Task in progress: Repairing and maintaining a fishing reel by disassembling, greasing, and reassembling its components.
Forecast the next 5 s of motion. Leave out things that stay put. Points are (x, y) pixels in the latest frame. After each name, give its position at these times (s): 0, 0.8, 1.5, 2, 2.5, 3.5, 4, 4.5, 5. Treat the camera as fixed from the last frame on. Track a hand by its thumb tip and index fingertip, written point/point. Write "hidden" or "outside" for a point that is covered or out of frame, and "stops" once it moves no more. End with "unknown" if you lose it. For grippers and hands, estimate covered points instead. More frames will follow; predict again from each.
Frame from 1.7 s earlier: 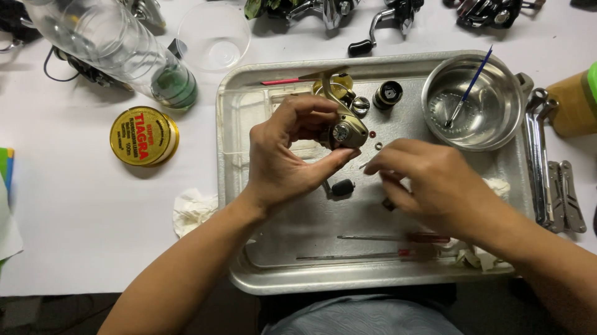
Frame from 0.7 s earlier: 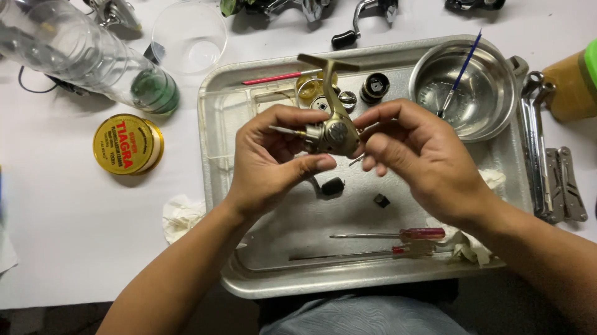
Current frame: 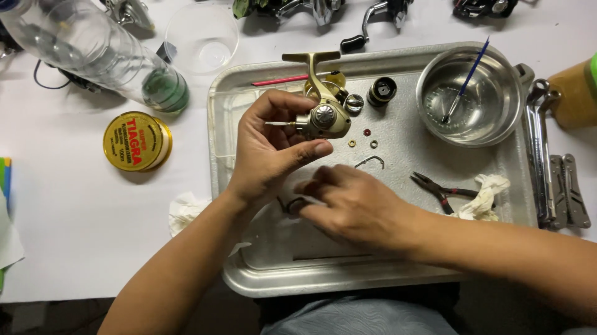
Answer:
gold fishing reel body: (325, 117) (345, 145) (343, 151) (343, 151) (346, 150) (354, 157) stops
reel side cover with black interior: (328, 119) (350, 152) (349, 155) (350, 154) (353, 154) (360, 161) stops
short red-handled screwdriver: (417, 232) (437, 226) (464, 201) (415, 218) (398, 237) stops
long clear-handled screwdriver: (350, 257) (350, 257) (350, 257) (350, 257) (374, 256) (500, 183) (496, 172) (495, 174) (494, 177)
left hand: (328, 149)/(307, 110) (341, 175)/(327, 139) (345, 184)/(318, 147) (346, 186)/(324, 147) (347, 185)/(326, 146) (354, 188)/(337, 157) (355, 188)/(336, 161) stops
right hand: (308, 202)/(303, 206) (458, 233)/(449, 218) (506, 214)/(484, 196) (437, 226)/(431, 211) (408, 264)/(413, 248) (571, 200)/(566, 179) (560, 186)/(551, 167) (557, 185)/(540, 173) (552, 184)/(535, 180)

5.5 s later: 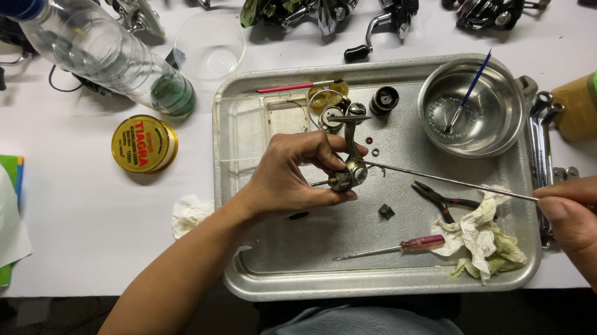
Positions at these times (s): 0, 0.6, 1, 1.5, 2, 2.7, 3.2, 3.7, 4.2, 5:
long clear-handled screwdriver: (493, 190) (492, 186) (491, 180) (489, 177) (487, 173) (486, 175) (485, 175) (482, 178) (479, 183) (476, 182)
left hand: (355, 199)/(336, 174) (355, 197)/(334, 174) (357, 195)/(337, 173) (359, 197)/(337, 174) (357, 196)/(337, 173) (358, 195)/(341, 167) (359, 199)/(345, 169) (360, 201)/(351, 163) (361, 202)/(353, 164) (359, 200)/(342, 171)
right hand: (551, 200)/(537, 195) (537, 207)/(541, 181) (534, 193)/(541, 180) (523, 193)/(531, 173) (519, 189)/(536, 172) (507, 191)/(531, 174) (508, 191)/(513, 163) (494, 184)/(494, 165) (479, 188)/(481, 169) (483, 183)/(485, 171)

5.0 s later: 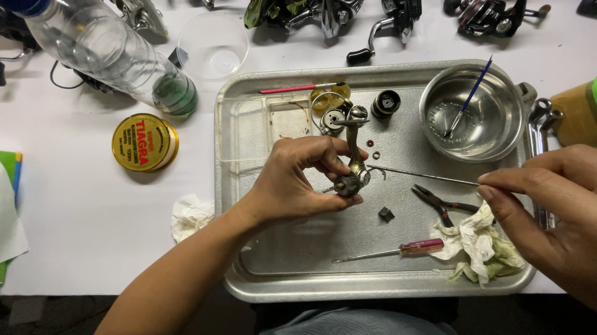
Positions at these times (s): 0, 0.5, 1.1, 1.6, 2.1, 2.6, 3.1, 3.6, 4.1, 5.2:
gold fishing reel body: (354, 171) (355, 173) (355, 174) (356, 176) (356, 175) (356, 176) (353, 176) (340, 157) (346, 165) (348, 170)
reel side cover with black interior: (364, 176) (364, 178) (365, 180) (365, 181) (365, 180) (365, 180) (362, 178) (349, 161) (352, 168) (355, 173)
long clear-handled screwdriver: (480, 184) (480, 186) (479, 187) (480, 184) (481, 184) (425, 152) (396, 139) (407, 161) (480, 204) (476, 207)
left hand: (361, 201)/(345, 172) (364, 203)/(352, 168) (364, 205)/(352, 169) (363, 207)/(360, 165) (364, 206)/(357, 166) (364, 208)/(343, 180) (362, 201)/(360, 163) (349, 184)/(324, 154) (348, 196)/(326, 159) (350, 202)/(324, 167)
right hand: (485, 187)/(486, 175) (480, 184)/(482, 176) (482, 185)/(482, 177) (480, 183)/(486, 183) (477, 183)/(481, 175) (401, 180)/(397, 178) (363, 165)/(369, 171) (425, 179)/(398, 183) (543, 219)/(511, 197) (510, 223)/(481, 195)

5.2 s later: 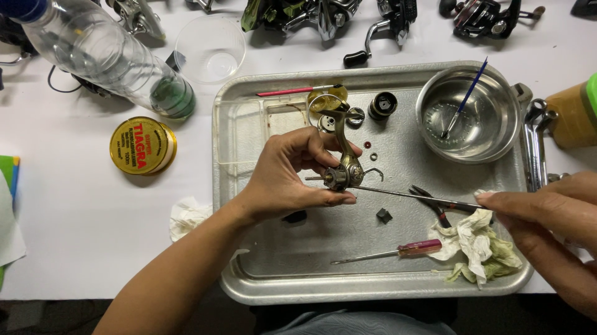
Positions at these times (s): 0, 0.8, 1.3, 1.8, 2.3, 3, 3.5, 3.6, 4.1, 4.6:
gold fishing reel body: (347, 170) (344, 163) (344, 162) (345, 164) (345, 166) (348, 169) (349, 169) (347, 167) (339, 162) (335, 153)
reel side cover with black interior: (354, 173) (352, 164) (352, 164) (354, 166) (354, 168) (356, 172) (358, 171) (356, 169) (347, 166) (343, 157)
long clear-handled screwdriver: (476, 207) (477, 202) (479, 197) (481, 184) (473, 179) (465, 179) (457, 177) (455, 175) (379, 163) (359, 151)
left hand: (350, 203)/(323, 168) (349, 196)/(325, 163) (346, 196)/(323, 157) (346, 200)/(325, 159) (347, 200)/(324, 160) (351, 203)/(326, 163) (353, 203)/(327, 165) (351, 201)/(327, 162) (349, 196)/(318, 159) (346, 182)/(324, 150)
right hand: (510, 223)/(481, 195) (505, 218)/(482, 193) (501, 219)/(509, 171) (498, 187)/(501, 167) (478, 177)/(480, 162) (476, 181)/(459, 173) (455, 180)/(442, 171) (453, 180)/(446, 173) (355, 175)/(356, 167) (350, 166)/(355, 162)

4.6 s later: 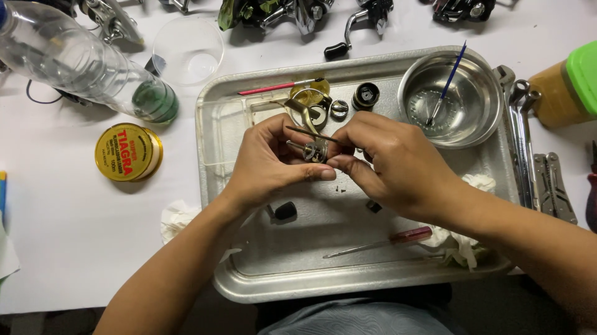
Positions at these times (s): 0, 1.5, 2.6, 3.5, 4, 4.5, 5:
gold fishing reel body: (317, 146) (322, 148) (328, 158) (329, 157) (334, 159) (329, 145) (317, 137)
reel side cover with black interior: (326, 150) (378, 150) (397, 184) (404, 181) (409, 176) (379, 179) (391, 170)
long clear-handled screwdriver: (340, 142) (427, 130) (433, 174) (442, 172) (450, 167) (418, 164) (432, 156)
left hand: (330, 175)/(307, 144) (325, 181)/(300, 145) (328, 192)/(305, 154) (329, 190)/(306, 153) (335, 190)/(311, 154) (331, 175)/(307, 144) (328, 166)/(294, 139)
right hand: (332, 158)/(337, 154) (390, 158)/(393, 157) (415, 174)/(400, 160) (423, 172)/(403, 160) (428, 171)/(412, 155) (395, 172)/(384, 160) (398, 164)/(385, 155)

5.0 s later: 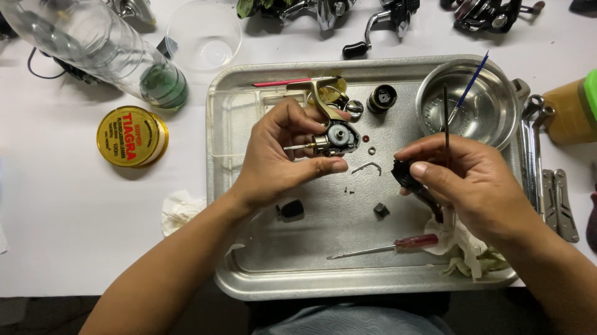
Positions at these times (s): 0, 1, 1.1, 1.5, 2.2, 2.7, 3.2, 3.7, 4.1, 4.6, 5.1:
gold fishing reel body: (338, 135) (320, 116) (321, 117) (330, 127) (329, 175) (333, 208) (336, 210) (341, 211) (340, 217) stops
reel side cover with black interior: (404, 174) (373, 150) (369, 152) (383, 169) (412, 202) (422, 203) (421, 194) (425, 185) (425, 185) (413, 184) (399, 191)
long clear-handled screwdriver: (448, 163) (401, 167) (401, 167) (397, 175) (429, 203) (420, 179) (428, 166) (427, 157) (427, 158) (426, 167) (401, 180)
left hand: (346, 165)/(313, 135) (332, 149)/(295, 121) (333, 149)/(297, 122) (340, 162)/(304, 133) (343, 207)/(311, 185) (339, 235)/(320, 219) (339, 237)/(323, 217) (372, 235)/(334, 205) (368, 163)/(358, 171) (361, 170)/(360, 174) (350, 177)/(361, 168)
right hand: (413, 169)/(399, 159) (383, 164)/(381, 167) (383, 167)/(382, 168) (376, 160)/(375, 167) (410, 211)/(399, 201) (425, 214)/(414, 187) (428, 200)/(420, 163) (434, 199)/(427, 155) (435, 203)/(432, 168) (421, 205)/(413, 168) (395, 212)/(395, 181)

